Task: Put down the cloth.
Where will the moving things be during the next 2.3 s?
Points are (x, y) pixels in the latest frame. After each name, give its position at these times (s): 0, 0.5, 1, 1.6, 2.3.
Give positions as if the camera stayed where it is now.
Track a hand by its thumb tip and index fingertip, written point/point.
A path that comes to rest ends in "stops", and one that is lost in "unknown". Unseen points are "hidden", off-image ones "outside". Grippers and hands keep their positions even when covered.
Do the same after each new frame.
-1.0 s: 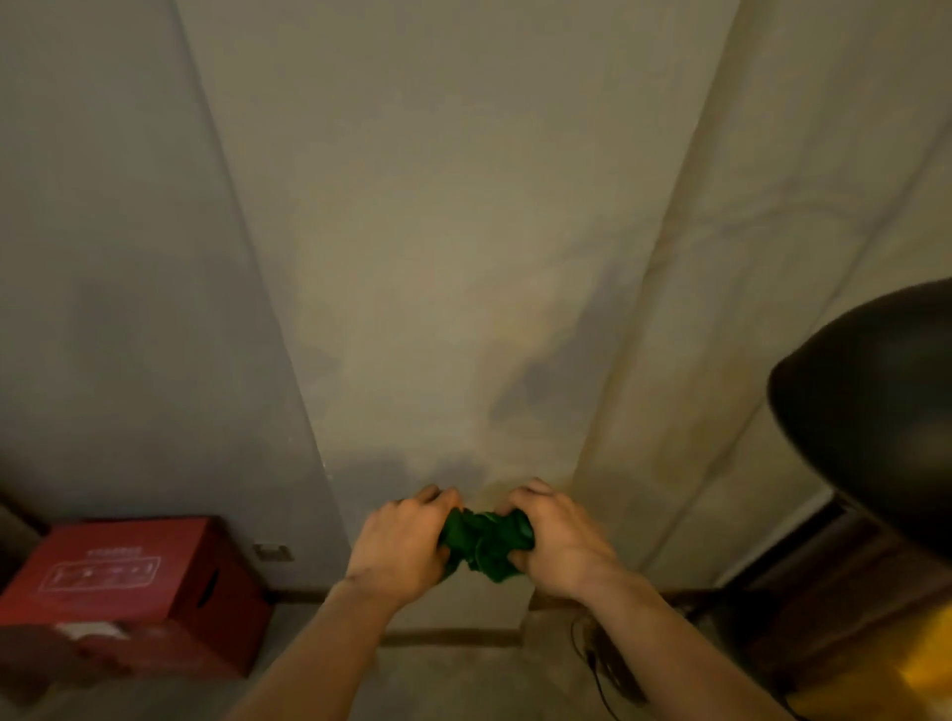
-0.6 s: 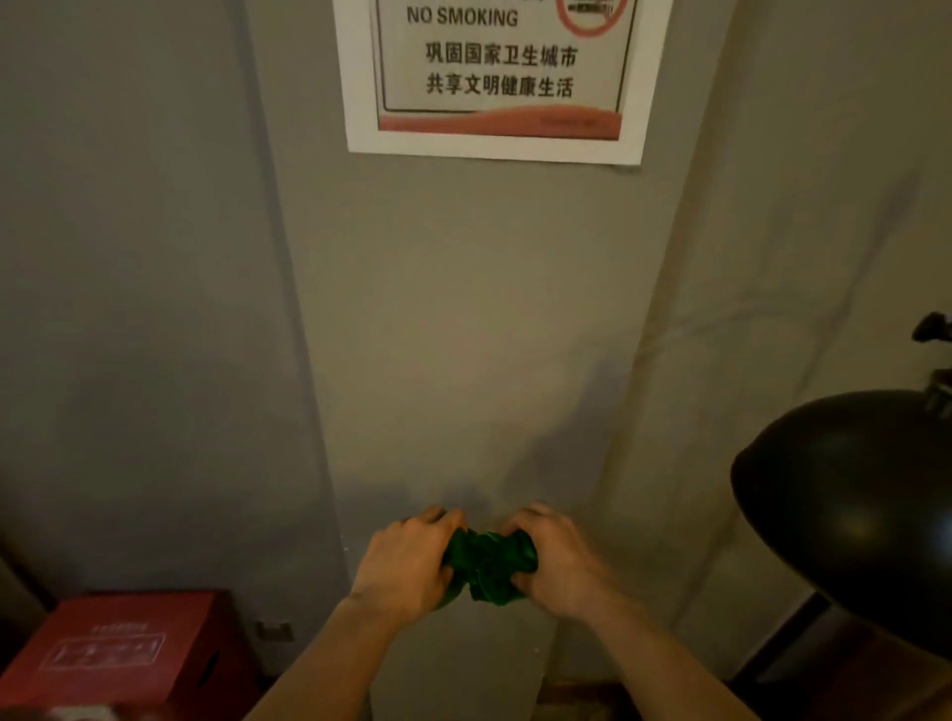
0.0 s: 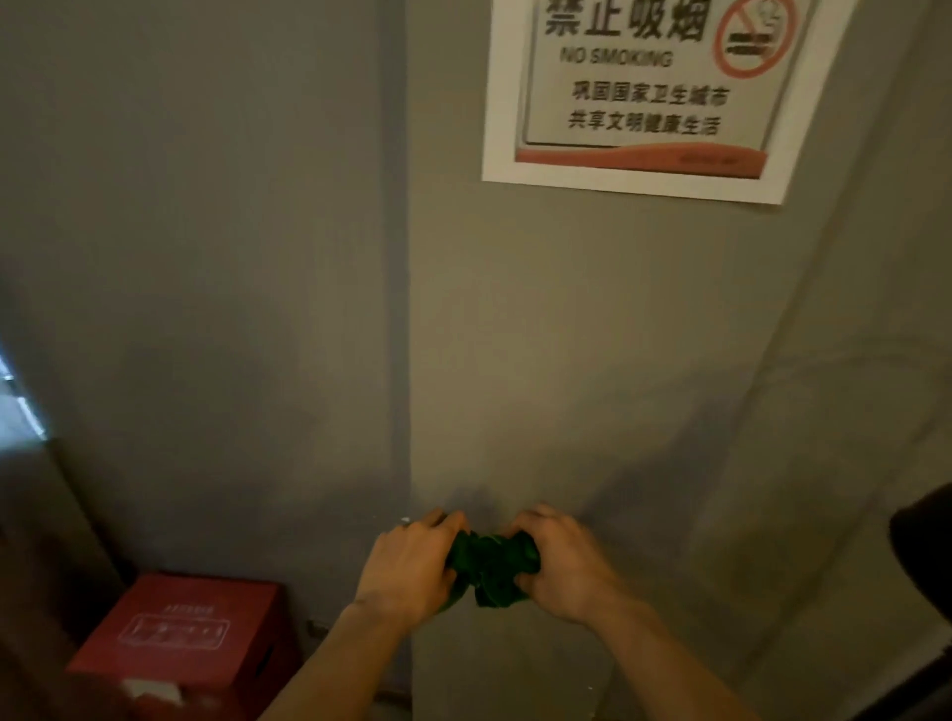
green cloth: (492, 565) (250, 586) (61, 638) (149, 586) (194, 608)
left hand: (464, 562)/(462, 536) (212, 590)/(211, 562) (20, 658)/(14, 593) (123, 603)/(116, 566) (176, 618)/(176, 593)
right hand: (517, 574)/(504, 536) (278, 588)/(261, 555) (97, 636)/(70, 602) (171, 590)/(152, 567) (207, 619)/(201, 595)

